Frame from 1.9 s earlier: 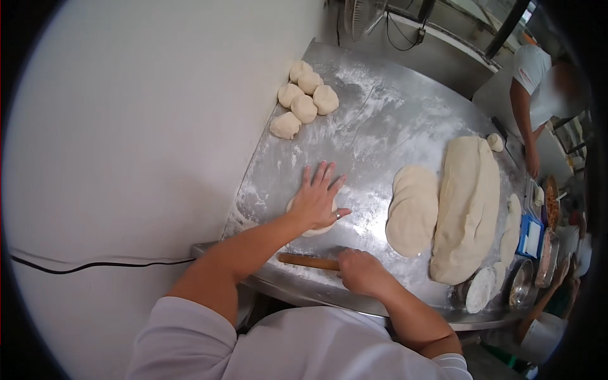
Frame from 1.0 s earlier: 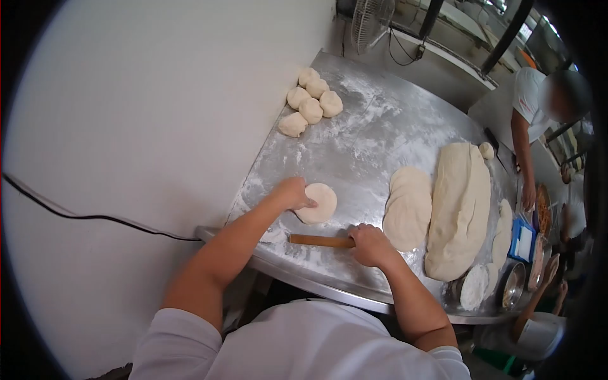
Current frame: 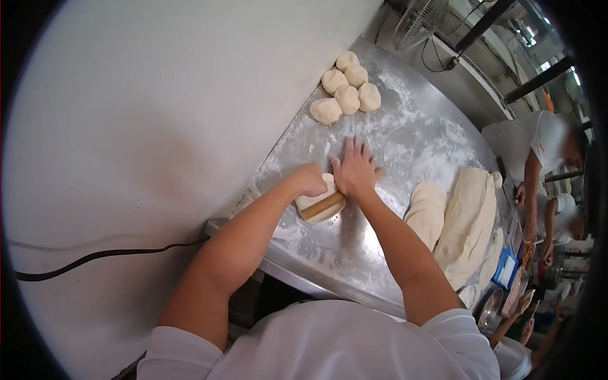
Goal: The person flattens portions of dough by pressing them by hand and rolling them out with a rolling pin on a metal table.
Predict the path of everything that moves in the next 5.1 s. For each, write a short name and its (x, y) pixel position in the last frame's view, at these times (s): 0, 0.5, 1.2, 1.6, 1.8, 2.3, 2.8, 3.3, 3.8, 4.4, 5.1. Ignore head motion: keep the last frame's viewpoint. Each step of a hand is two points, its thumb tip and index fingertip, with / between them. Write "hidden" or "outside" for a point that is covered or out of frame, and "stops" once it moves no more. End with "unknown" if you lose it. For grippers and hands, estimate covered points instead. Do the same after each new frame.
wooden rolling pin: (343, 195) (353, 216) (346, 200) (352, 213) (352, 212) (348, 206) (345, 187) (359, 223) (347, 193) (339, 184) (339, 195)
flattened dough round: (319, 198) (324, 200) (321, 193) (325, 184) (327, 196) (325, 184) (323, 190) (331, 203) (322, 190) (318, 186) (312, 189)
left hand: (324, 193)/(317, 182) (325, 200)/(319, 193) (326, 196)/(319, 185) (329, 170)/(319, 166) (325, 199)/(317, 190) (325, 171)/(316, 168) (326, 189)/(311, 179) (329, 201)/(319, 197) (312, 183)/(299, 176) (310, 180)/(299, 173) (320, 186)/(308, 173)
right hand: (336, 158)/(350, 138) (355, 198)/(362, 178) (347, 173)/(357, 155) (358, 202)/(361, 183) (355, 199)/(361, 178) (353, 189)/(359, 171) (336, 154)/(351, 137) (363, 222)/(368, 204) (343, 167)/(361, 147) (334, 148)/(348, 130) (334, 167)/(345, 149)

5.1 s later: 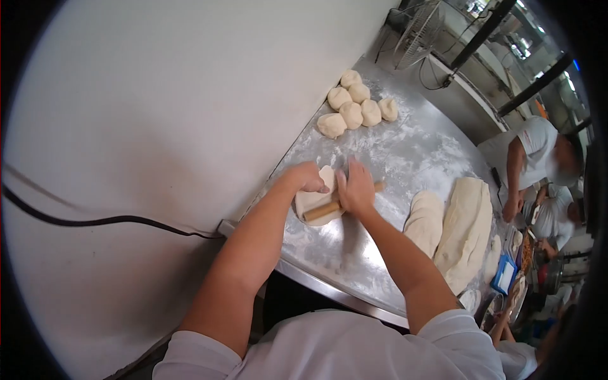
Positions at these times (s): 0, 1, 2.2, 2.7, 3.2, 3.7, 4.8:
wooden rolling pin: (344, 202) (358, 230) (344, 189) (352, 219) (360, 232) (350, 207) (349, 199)
flattened dough round: (319, 197) (324, 200) (329, 193) (327, 199) (334, 210) (331, 210) (323, 192)
left hand: (327, 193)/(315, 182) (325, 190)/(315, 178) (331, 186)/(315, 177) (330, 194)/(320, 182) (335, 205)/(332, 199) (338, 199)/(327, 190) (332, 184)/(317, 174)
right hand: (340, 177)/(349, 160) (363, 229)/(367, 210) (340, 153)/(355, 139) (358, 212)/(363, 195) (365, 236)/(372, 218) (345, 179)/(361, 160) (344, 175)/(358, 159)

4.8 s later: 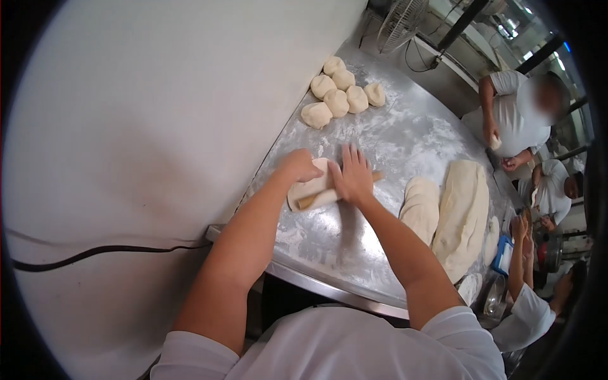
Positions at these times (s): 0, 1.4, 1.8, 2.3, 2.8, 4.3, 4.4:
wooden rolling pin: (340, 191) (336, 192) (358, 235) (342, 198) (338, 194) (341, 190) (345, 204)
flattened dough round: (313, 185) (308, 198) (325, 195) (315, 194) (312, 191) stops
left hand: (321, 177)/(305, 167) (314, 190)/(303, 181) (323, 193)/(316, 185) (321, 180)/(307, 169) (322, 178)/(308, 164) (308, 173)/(286, 171) (309, 181)/(293, 172)
right hand: (332, 166)/(346, 148) (327, 156)/(346, 139) (359, 235)/(363, 213) (342, 183)/(356, 159) (335, 181)/(344, 163) (334, 181)/(347, 158) (343, 209)/(351, 189)

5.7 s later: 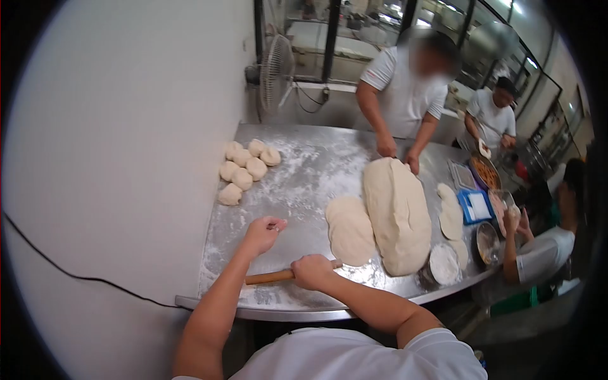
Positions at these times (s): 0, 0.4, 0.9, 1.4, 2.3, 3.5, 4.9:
wooden rolling pin: (293, 273) (291, 256) (251, 243) (251, 242) (289, 248) (289, 242) (292, 244)
dough ball: (230, 195) (230, 195) (230, 195) (230, 195) (230, 195) hidden (263, 261)
left hand: (285, 224)/(281, 224) (235, 204)/(246, 210) (240, 206)/(243, 219) (223, 205)/(226, 214) (232, 193)/(232, 200) (252, 219)/(245, 228) (269, 265)/(255, 249)
right hand: (299, 277)/(299, 274) (291, 265)/(293, 262) (249, 262)/(252, 257) (271, 263)/(273, 256) (296, 264)/(302, 260) (297, 257)/(306, 253) (302, 255)/(308, 252)

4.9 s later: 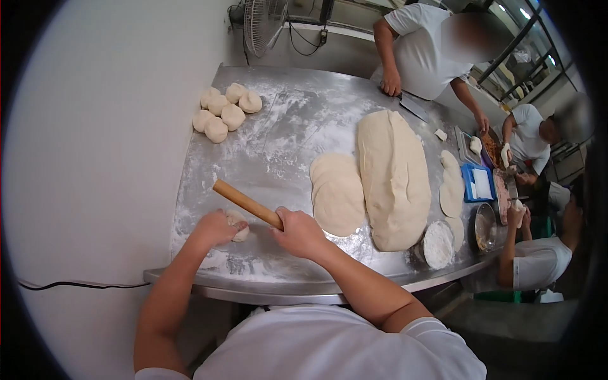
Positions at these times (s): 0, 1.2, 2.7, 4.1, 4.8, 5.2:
wooden rolling pin: (264, 213) (276, 195) (267, 231) (239, 203) (237, 202) (255, 221)
dough ball: (235, 227) (241, 226) (228, 231) (218, 222) (219, 224) (225, 222)
left hand: (241, 234)/(226, 212) (268, 213)/(254, 184) (232, 230)/(233, 223) (224, 211)/(212, 207) (220, 214)/(213, 208) (229, 225)/(224, 223)
right hand: (274, 228)/(282, 223) (280, 214)/(291, 214) (273, 232)/(266, 225) (215, 180)/(224, 158) (213, 176)/(220, 156) (250, 209)/(248, 191)

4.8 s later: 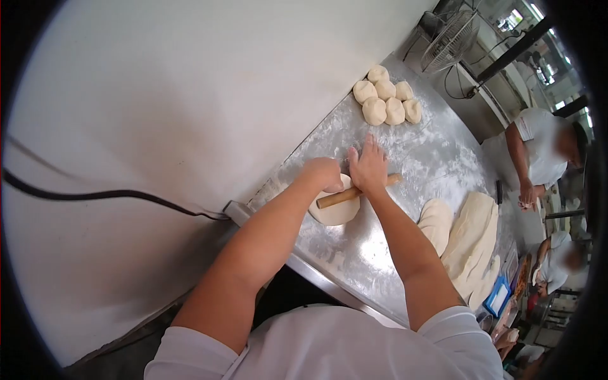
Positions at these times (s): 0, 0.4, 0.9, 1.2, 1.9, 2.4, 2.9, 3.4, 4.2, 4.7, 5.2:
wooden rolling pin: (359, 191) (367, 220) (368, 226) (358, 187) (357, 185) (355, 200) (370, 228) (361, 215) (365, 226) (354, 190) (368, 235)
dough ball: (334, 200) (343, 203) (344, 191) (339, 194) (339, 190) (334, 197) (342, 198) (342, 191) (335, 194) (332, 196) (343, 192)
left hand: (341, 192)/(331, 180) (345, 209)/(333, 200) (346, 185)/(331, 180) (344, 188)/(326, 180) (343, 185)/(329, 174) (338, 193)/(326, 183) (344, 195)/(335, 185) (352, 183)/(342, 174) (339, 182)/(335, 177) (343, 183)/(326, 173) (337, 185)/(336, 177)
right hand: (356, 153)/(371, 139) (371, 207)/(377, 190) (375, 222)/(378, 204) (356, 147)/(373, 134) (358, 147)/(373, 132) (360, 170)/(371, 152) (380, 225)/(385, 207) (371, 195)/(378, 178) (375, 223)/(381, 206) (349, 152)/(368, 134) (374, 236)/(384, 217)

